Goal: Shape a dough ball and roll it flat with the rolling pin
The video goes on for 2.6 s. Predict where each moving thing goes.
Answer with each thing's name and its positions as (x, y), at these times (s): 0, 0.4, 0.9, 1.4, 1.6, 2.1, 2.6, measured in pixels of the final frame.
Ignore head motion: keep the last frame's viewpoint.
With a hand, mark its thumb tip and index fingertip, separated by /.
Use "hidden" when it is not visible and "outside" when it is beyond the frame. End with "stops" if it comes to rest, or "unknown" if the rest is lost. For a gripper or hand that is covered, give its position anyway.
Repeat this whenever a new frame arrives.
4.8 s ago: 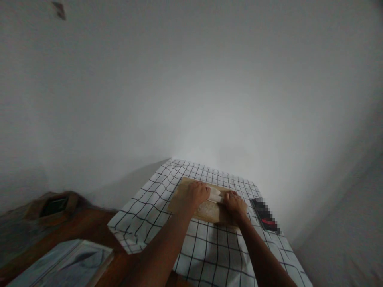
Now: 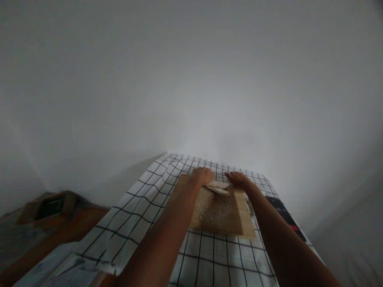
wooden rolling pin: (219, 184) (220, 185) (220, 186) (221, 188) (221, 188) (221, 190) (220, 192)
left hand: (212, 173)/(210, 176) (211, 175)/(210, 176) (211, 176)/(210, 177) (210, 181)/(209, 180) (210, 183)/(210, 181) stops

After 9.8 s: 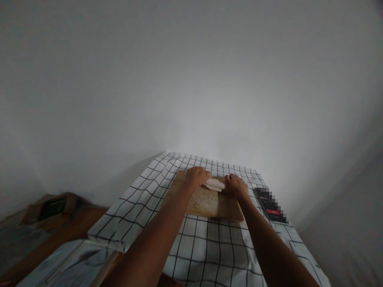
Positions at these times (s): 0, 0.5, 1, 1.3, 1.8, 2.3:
left hand: (207, 172)/(203, 174) (207, 172)/(203, 174) (206, 172)/(204, 174) (205, 174)/(203, 175) (205, 178)/(204, 179) (204, 182)/(205, 181)

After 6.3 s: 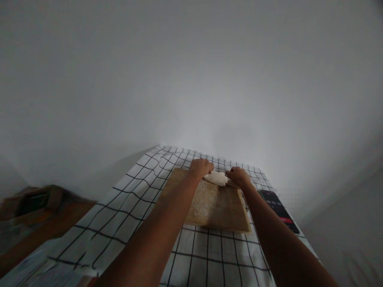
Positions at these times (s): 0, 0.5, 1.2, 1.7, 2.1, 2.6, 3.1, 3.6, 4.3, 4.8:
wooden rolling pin: (219, 176) (219, 179) (221, 180) (219, 180) (219, 182) stops
pale piece of dough: (216, 179) (217, 181) (218, 183) (217, 185) (217, 187) (217, 189) (217, 190) (215, 192) (214, 186) (215, 189)
right hand: (228, 173)/(230, 175) (228, 173)/(230, 176) (231, 176)/(230, 177) (226, 176)/(227, 179) (225, 179)/(226, 181) (225, 184)/(225, 182) (234, 186)/(231, 185) (232, 186)/(228, 186) (231, 176)/(230, 177) (232, 181)/(229, 180)

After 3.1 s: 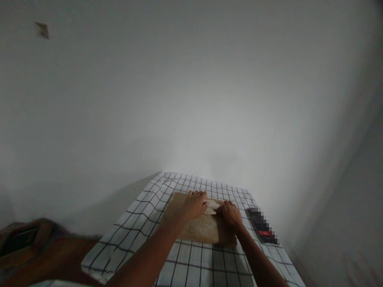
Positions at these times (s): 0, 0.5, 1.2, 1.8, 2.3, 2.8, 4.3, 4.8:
wooden rolling pin: (212, 206) (210, 207) (211, 203) (212, 205) (211, 209) (210, 214) (212, 209) (213, 204)
left hand: (208, 204)/(206, 200) (205, 200)/(204, 201) (208, 190)/(204, 191) (205, 199)/(205, 198) (207, 201)/(205, 195) (204, 208)/(204, 199) (207, 198)/(204, 199) (209, 191)/(205, 192)
right hand: (224, 206)/(222, 206) (222, 206)/(220, 207) (222, 197)/(221, 199) (223, 202)/(221, 201) unknown

